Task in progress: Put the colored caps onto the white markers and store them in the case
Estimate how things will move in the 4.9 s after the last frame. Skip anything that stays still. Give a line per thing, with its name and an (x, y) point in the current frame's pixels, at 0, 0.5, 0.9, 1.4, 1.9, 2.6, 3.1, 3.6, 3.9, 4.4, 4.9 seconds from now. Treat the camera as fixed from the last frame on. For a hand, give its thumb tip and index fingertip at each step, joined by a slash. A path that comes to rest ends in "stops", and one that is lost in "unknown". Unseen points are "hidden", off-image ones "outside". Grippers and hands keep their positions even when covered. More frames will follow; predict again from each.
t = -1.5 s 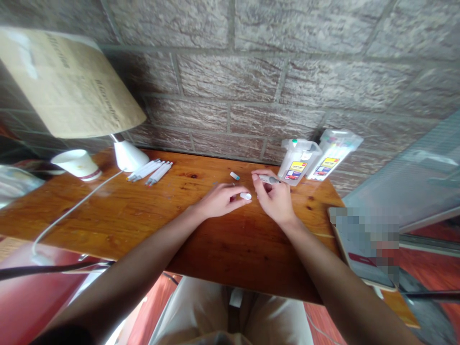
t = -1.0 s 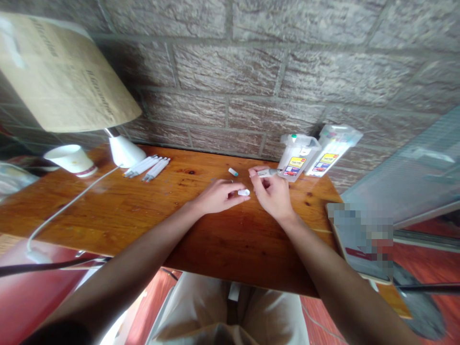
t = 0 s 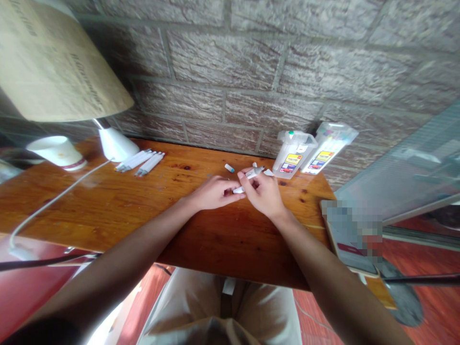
white dual-tip marker: (253, 173) (251, 174) (250, 174) (248, 175) (247, 176) (246, 177) (250, 183) (246, 181) stops

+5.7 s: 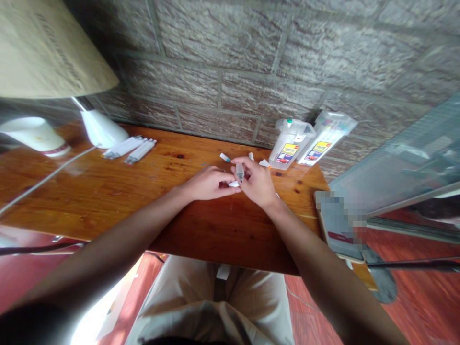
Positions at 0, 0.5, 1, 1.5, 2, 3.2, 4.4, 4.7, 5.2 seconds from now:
white dual-tip marker: (239, 172) (241, 171) (240, 172) (240, 171) (240, 171) (268, 150) stops
small white cap: (234, 184) (234, 183) (234, 184) (234, 184) (234, 184) (235, 174) stops
left hand: (239, 190)/(227, 191) (238, 190)/(226, 191) (238, 190)/(225, 191) (238, 190)/(224, 191) (238, 190)/(225, 191) (238, 180)/(232, 183) (238, 181)/(237, 177) (236, 177)/(239, 172) (238, 184)/(226, 184)
right hand: (235, 171)/(231, 163) (235, 171)/(230, 163) (236, 171)/(229, 164) (235, 172)/(229, 164) (236, 171)/(230, 165) (252, 149)/(250, 155) (257, 147)/(251, 162) (258, 146)/(252, 161) (253, 150)/(249, 163)

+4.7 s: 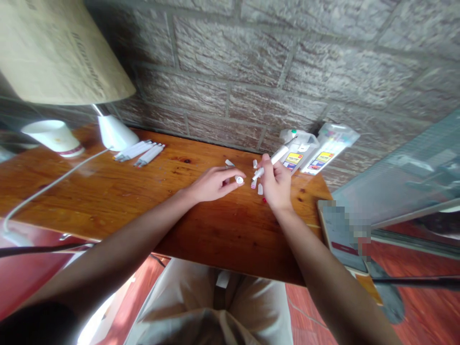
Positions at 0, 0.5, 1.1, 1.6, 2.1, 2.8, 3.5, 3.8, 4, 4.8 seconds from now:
white dual-tip marker: (273, 160) (271, 161) (268, 164) (261, 165) (283, 158) (263, 164) (273, 158) (261, 160) (270, 161) (272, 160)
left hand: (242, 184)/(244, 179) (244, 190)/(231, 190) stops
right hand: (265, 155)/(257, 169) (260, 159)/(254, 171) (255, 162)/(251, 169) (249, 165)/(248, 173) (274, 152)/(265, 163) (249, 165)/(249, 174) (261, 158)/(255, 167) (254, 161)/(263, 145) (270, 153)/(266, 150) (260, 158)/(256, 168)

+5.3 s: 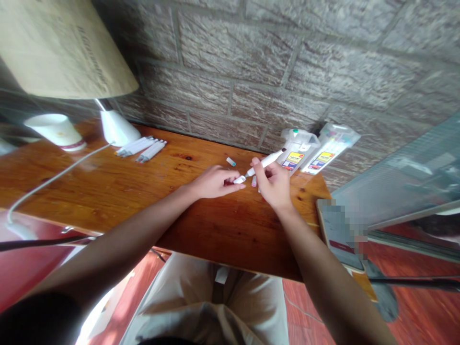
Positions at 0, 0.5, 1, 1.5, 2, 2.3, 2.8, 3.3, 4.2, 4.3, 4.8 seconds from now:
white dual-tip marker: (264, 163) (261, 164) (258, 165) (254, 167) (251, 169) (252, 169) (255, 169) (253, 170) (249, 173) stops
right hand: (254, 161)/(252, 171) (251, 162)/(252, 175) (247, 164)/(254, 180) (244, 166)/(253, 181) (238, 170)/(247, 181) (240, 169)/(242, 173) (245, 167)/(242, 165) (244, 168)/(239, 164) (240, 171)/(236, 168) stops

